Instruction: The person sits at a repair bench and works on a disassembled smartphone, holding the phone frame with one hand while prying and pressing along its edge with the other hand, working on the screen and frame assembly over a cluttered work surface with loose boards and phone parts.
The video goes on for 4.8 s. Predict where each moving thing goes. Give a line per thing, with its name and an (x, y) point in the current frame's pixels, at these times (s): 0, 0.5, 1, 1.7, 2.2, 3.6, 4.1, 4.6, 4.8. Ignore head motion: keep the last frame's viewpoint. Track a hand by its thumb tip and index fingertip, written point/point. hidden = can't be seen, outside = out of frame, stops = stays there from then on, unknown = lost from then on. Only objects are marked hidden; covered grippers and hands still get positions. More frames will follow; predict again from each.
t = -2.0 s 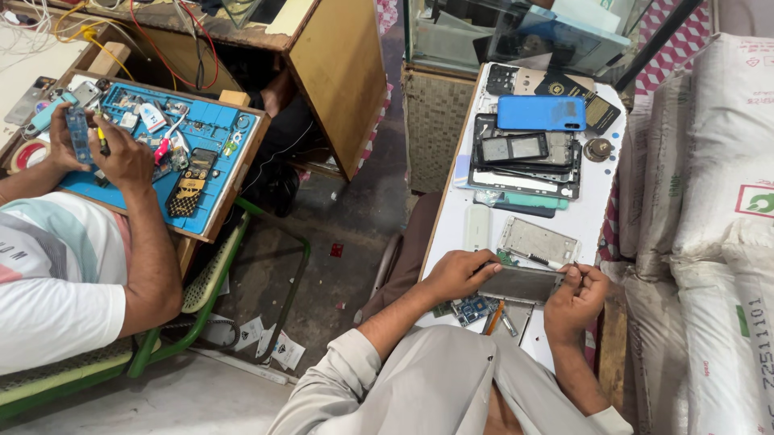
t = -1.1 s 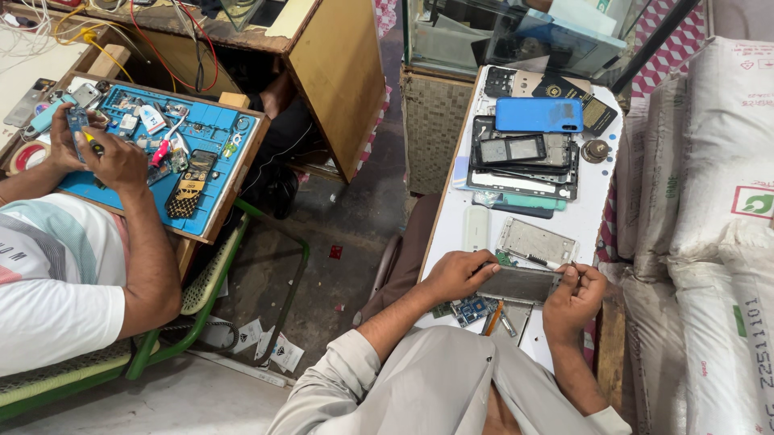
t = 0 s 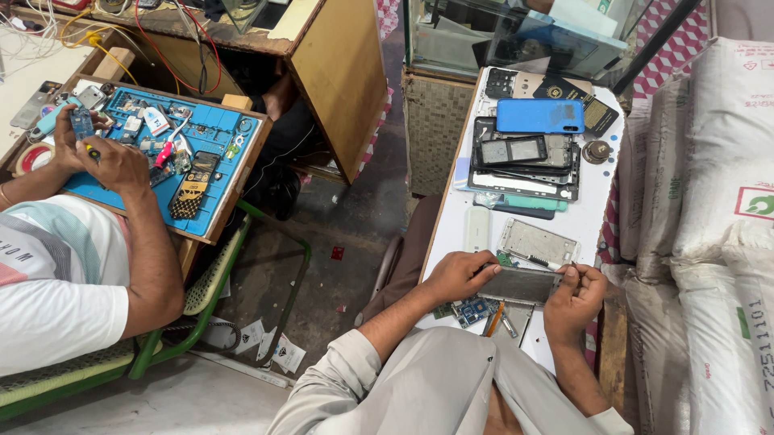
gray smartphone screen and frame assembly: (521, 285) (535, 269) (530, 272) (532, 275) (516, 288) (448, 322) (454, 320) stops
thin metal pry tool: (548, 263) (564, 245) (559, 249) (561, 252) (544, 267) (470, 338) stops
left hand: (501, 267)/(496, 266) (509, 253)/(505, 253) (506, 258)/(500, 257) (507, 259)/(501, 258) (494, 270)/(488, 270) (428, 314)/(433, 313) (434, 314)/(437, 311) (437, 319)/(440, 316) (438, 319)/(441, 315)
right hand: (572, 259)/(579, 259) (588, 247)/(595, 247) (584, 250)/(591, 249) (585, 255)/(591, 253) (574, 264)/(582, 263) (461, 322)/(461, 323) (467, 321)/(467, 318) stops

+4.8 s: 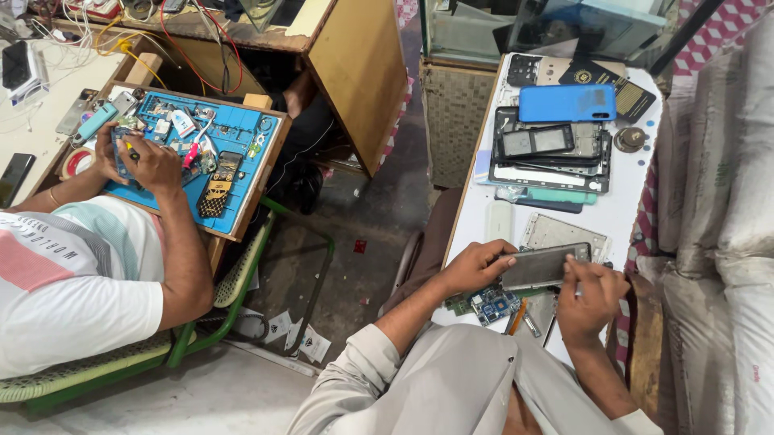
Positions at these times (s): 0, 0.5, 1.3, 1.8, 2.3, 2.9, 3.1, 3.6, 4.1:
gray smartphone screen and frame assembly: (543, 266) (548, 262) (557, 256) (554, 256) (559, 257) (560, 256) (560, 257) (552, 245) (560, 244)
left hand: (515, 261)/(516, 257) (519, 259)/(520, 251) (525, 257)/(528, 247) (523, 255)/(527, 247) (531, 257)/(531, 249) (531, 249)/(532, 246) (534, 247)/(533, 247) (518, 238)/(520, 237) (525, 240)/(524, 234)

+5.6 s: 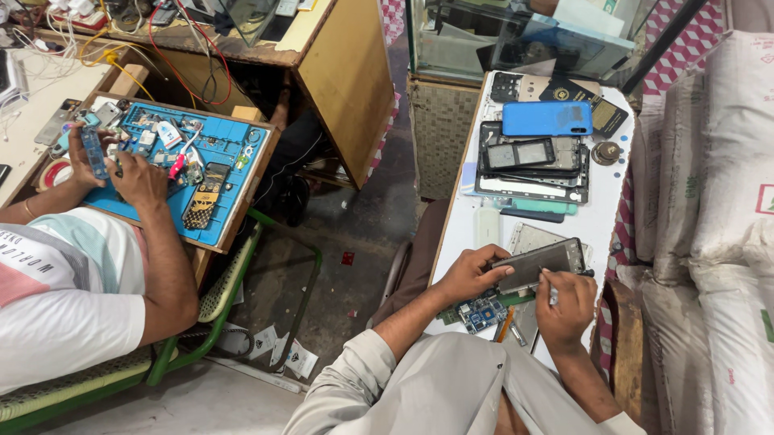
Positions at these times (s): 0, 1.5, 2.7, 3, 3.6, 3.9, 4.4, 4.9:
thin metal pry tool: (553, 295) (571, 293) (565, 292) (561, 293) (557, 294) (558, 294) (567, 292) (547, 301)
right hand: (544, 275)/(546, 273) (557, 268)/(560, 262) (551, 269)/(555, 263) (548, 270)/(552, 266) (545, 271)/(548, 267) (545, 271)/(548, 267) (555, 267)/(558, 262) (535, 275)/(537, 271)

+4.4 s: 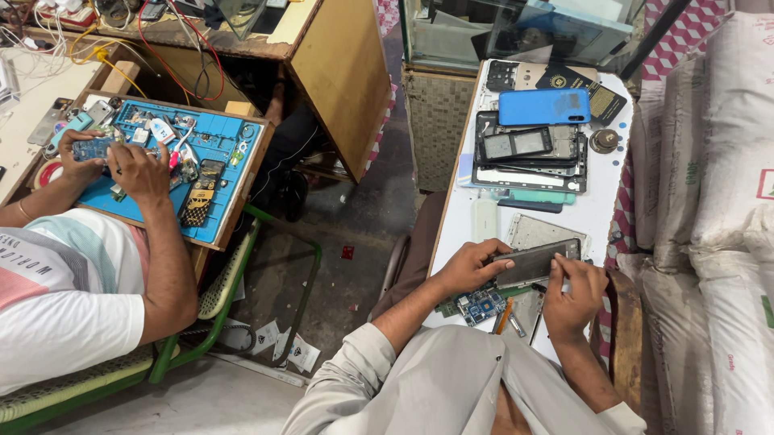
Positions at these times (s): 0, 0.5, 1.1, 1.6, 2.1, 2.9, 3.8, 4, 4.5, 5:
thin metal pry tool: (565, 284) (545, 293) (548, 290) (564, 284) (542, 295) (562, 288) (537, 295) (569, 295) hidden hidden
right hand: (553, 259)/(555, 254) (532, 268)/(535, 264) (535, 267)/(538, 262) (551, 260)/(554, 255) (530, 271)/(532, 265) (549, 261)/(551, 255) (527, 272)/(527, 267) (556, 268)/(561, 262) (529, 279)/(528, 275) (539, 273)/(540, 268)

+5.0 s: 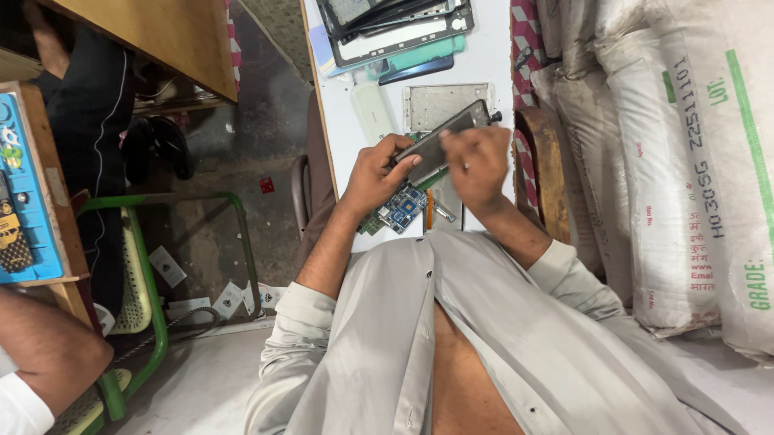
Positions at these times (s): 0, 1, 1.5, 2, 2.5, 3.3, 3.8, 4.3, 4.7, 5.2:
gray smartphone screen and frame assembly: (440, 143) (446, 133) (445, 132) (446, 132) (442, 127) (439, 121) stops
thin metal pry tool: hidden hidden hidden hidden (470, 146) (462, 151) (456, 157) (468, 141) (473, 138) (457, 151)
left hand: (419, 157)/(412, 147) (428, 162)/(418, 135) (428, 161)/(417, 136) (428, 161)/(417, 137) (423, 151)/(414, 133) (420, 146)/(412, 129) (419, 141)/(413, 127) stops
right hand: (447, 139)/(446, 134) (437, 143)/(433, 138) (436, 135)/(434, 129) (433, 139)/(429, 135) (449, 121)/(447, 112) (445, 123)/(443, 118) (436, 137)/(431, 129) (449, 121)/(448, 112) (454, 116)/(454, 107) (437, 130)/(438, 123)

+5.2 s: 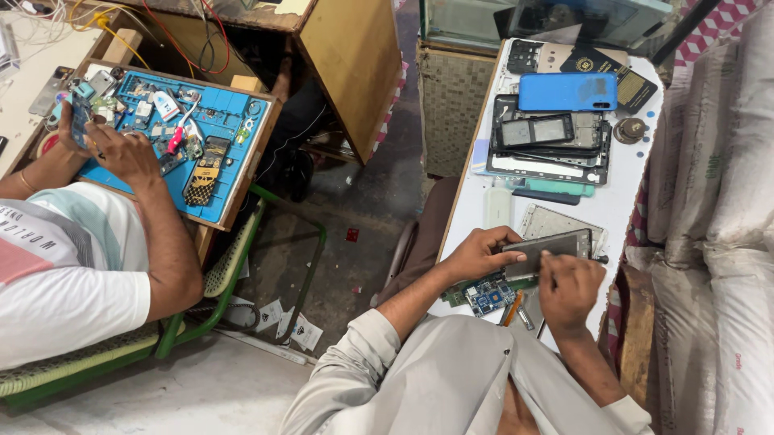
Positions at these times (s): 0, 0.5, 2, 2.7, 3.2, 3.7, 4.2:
thin metal pry tool: (555, 283) (573, 277) (561, 283) (579, 276) (568, 281) (582, 278) (551, 285)
right hand: (544, 259)/(547, 254) (563, 252)/(566, 252) (551, 260)/(551, 254) (567, 251)/(571, 244) (557, 255)/(559, 250) (570, 248)/(575, 240) (540, 261)/(542, 252)

